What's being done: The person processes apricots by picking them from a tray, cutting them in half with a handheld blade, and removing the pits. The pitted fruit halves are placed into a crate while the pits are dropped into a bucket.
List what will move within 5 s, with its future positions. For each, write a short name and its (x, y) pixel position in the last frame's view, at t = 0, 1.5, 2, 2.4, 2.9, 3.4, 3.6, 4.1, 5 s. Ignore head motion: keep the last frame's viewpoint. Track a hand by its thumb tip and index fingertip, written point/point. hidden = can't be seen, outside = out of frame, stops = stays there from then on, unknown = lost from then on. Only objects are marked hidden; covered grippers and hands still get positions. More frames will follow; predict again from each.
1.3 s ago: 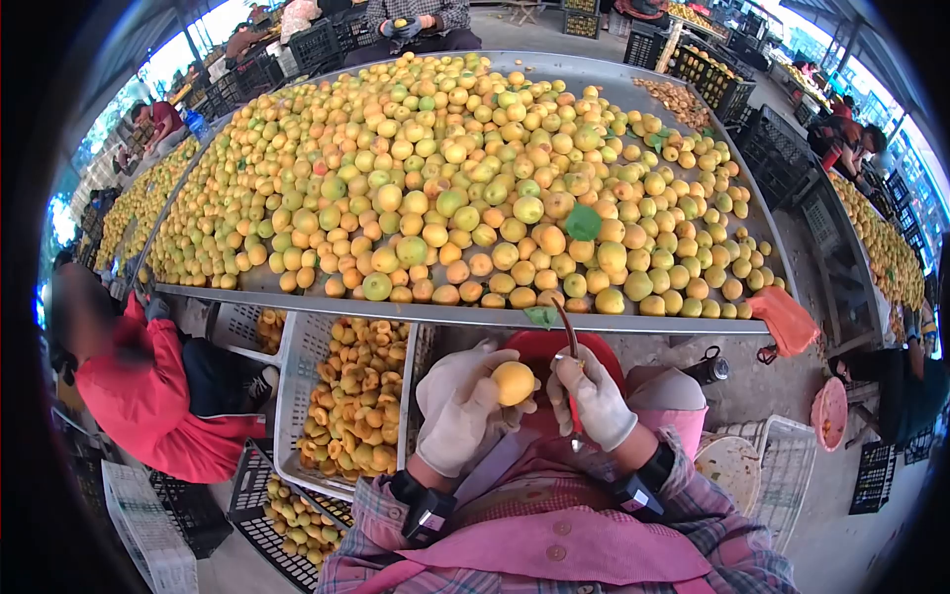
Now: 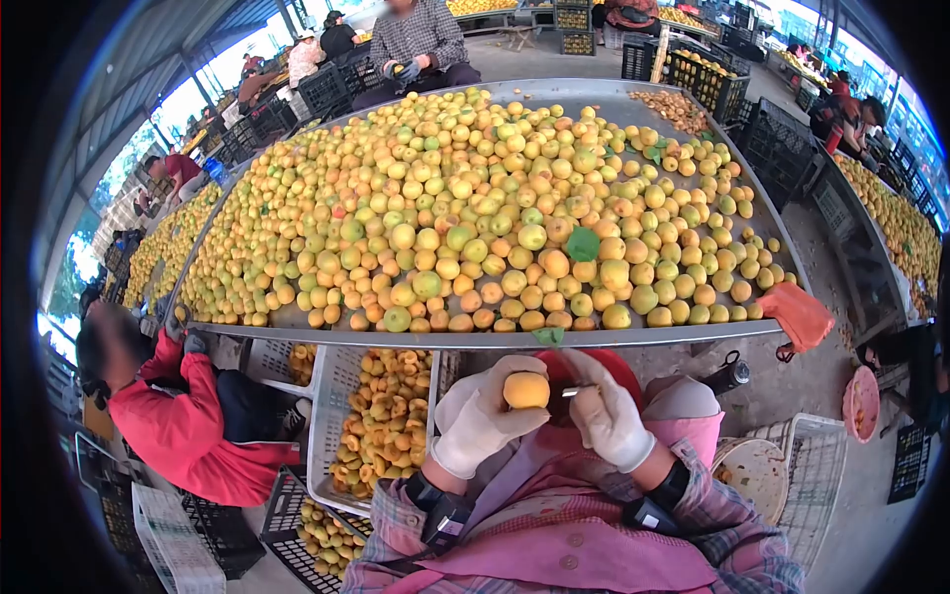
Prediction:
yellow apricot: (525, 391) (526, 393) (526, 395) (536, 390) (544, 387) (553, 387) (557, 379) (562, 378) (550, 377)
left hand: (545, 416)/(535, 368) (544, 413)/(532, 375) (543, 415)/(531, 378) (549, 409)/(544, 369) (551, 406)/(547, 365) (563, 407)/(554, 367) (569, 393)/(564, 365) (569, 391)/(565, 362) (558, 392)/(552, 361)
right hand: (577, 396)/(572, 351) (564, 418)/(562, 373) (573, 422)/(570, 380) (579, 423)/(576, 380) (578, 420)/(574, 377) (573, 416)/(576, 368) (571, 411)/(581, 360) (571, 402)/(586, 351) (566, 407)/(570, 361)

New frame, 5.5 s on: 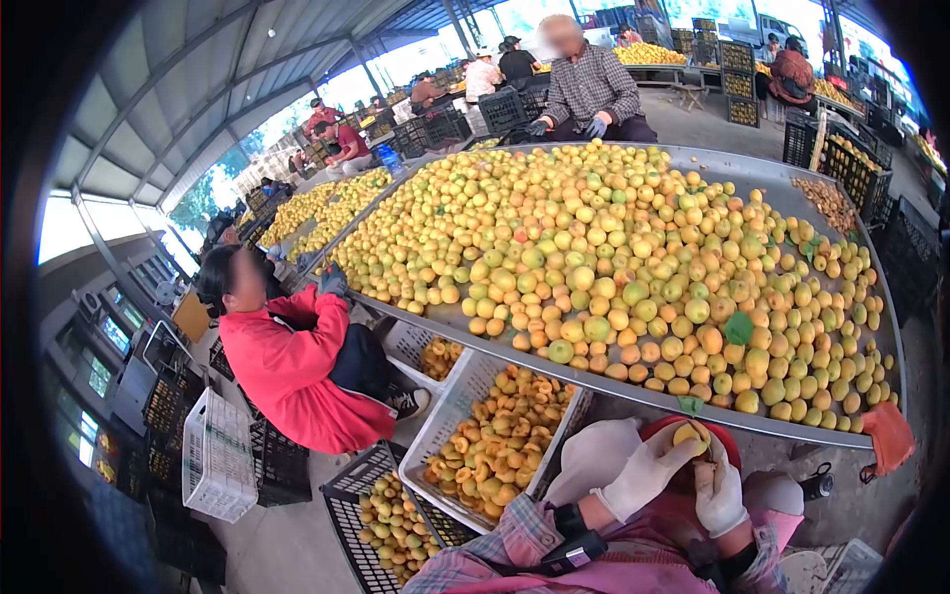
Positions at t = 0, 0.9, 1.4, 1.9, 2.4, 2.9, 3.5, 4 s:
yellow apricot: (690, 438) (688, 456) (682, 457) (692, 458) (685, 455) (693, 480) (690, 490) (695, 494)
red-handled curved pitting knife: hidden hidden hidden (731, 500) (719, 507) (800, 466) (804, 476) (789, 474)
left hand: (692, 444)/(699, 431) (706, 463)/(696, 455) (698, 465)/(693, 456) (697, 467)/(706, 452) (680, 463)/(694, 441) (692, 465)/(711, 470) (704, 497)/(704, 488) (704, 501)/(714, 486)
right hand: (705, 462)/(703, 430) (685, 495)/(685, 443) (676, 486)/(686, 436) (721, 473)/(715, 447) (727, 491)/(698, 484) (808, 434)/(790, 465) (822, 454)/(786, 478) (776, 458)/(771, 464)

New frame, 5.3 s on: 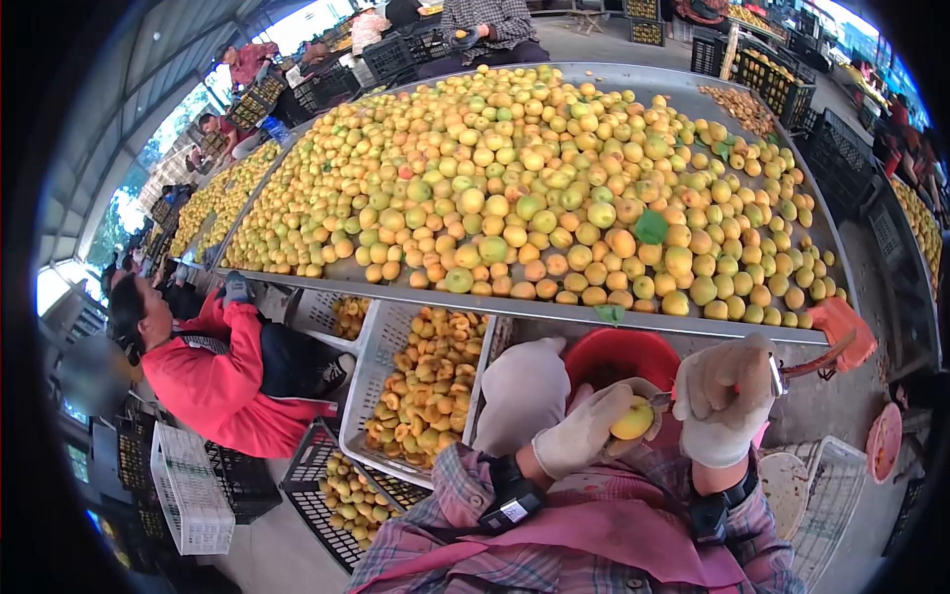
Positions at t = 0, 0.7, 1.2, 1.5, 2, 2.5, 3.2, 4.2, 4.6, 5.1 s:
yellow apricot: (631, 417) (631, 419) (634, 426) (634, 431) (640, 409) (637, 392) (651, 409) (629, 415) (605, 411) (597, 419)
red-handled curved pitting knife: (742, 383) (737, 388) (720, 391) (707, 391) (726, 358) (751, 367) (763, 392) (715, 395) (697, 388) (676, 361)
left hand: (633, 391)/(661, 404) (635, 429)/(648, 404) (629, 451)/(646, 394) (636, 457)/(648, 396) (646, 414)/(656, 392) (622, 397)/(650, 371) (649, 425)/(670, 384) (649, 432)/(644, 382) (590, 374)/(635, 400) (621, 419)/(619, 406)
right hand: (766, 350)/(728, 386) (709, 383)/(707, 386) (650, 413)/(670, 382) (664, 373)/(658, 377) (736, 317)/(713, 318) (781, 325)/(742, 345) (792, 364)/(744, 375) (719, 362)/(684, 388) (716, 345)/(676, 381) (664, 326)/(645, 374)

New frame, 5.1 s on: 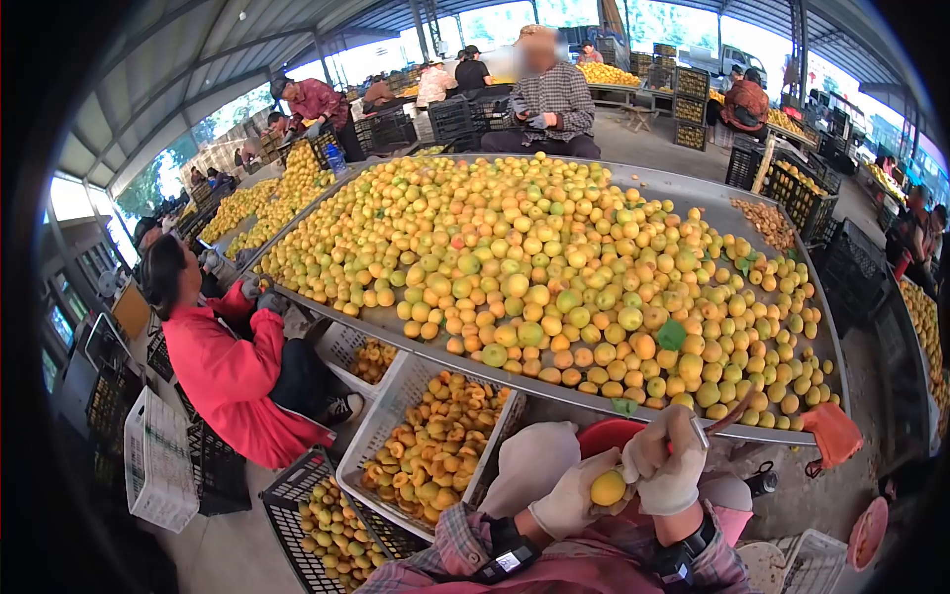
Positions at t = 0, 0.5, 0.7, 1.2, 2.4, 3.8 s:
yellow apricot: (607, 487) (568, 474) (559, 471) hidden (569, 448) (571, 444)
red-handled curved pitting knife: (683, 441) (611, 425) (597, 418) (564, 464) (620, 396) (644, 413)
left hand: (628, 489)/(627, 479) (579, 477)/(585, 457) (566, 451)/(573, 438) (565, 455)/(575, 457) (589, 445)/(585, 434) (578, 432)/(572, 423)
right hand: (677, 414)/(657, 450) (587, 411)/(591, 435) (572, 403)/(575, 427) (537, 459)/(542, 467) (610, 376)/(601, 407) (625, 403)/(618, 407)

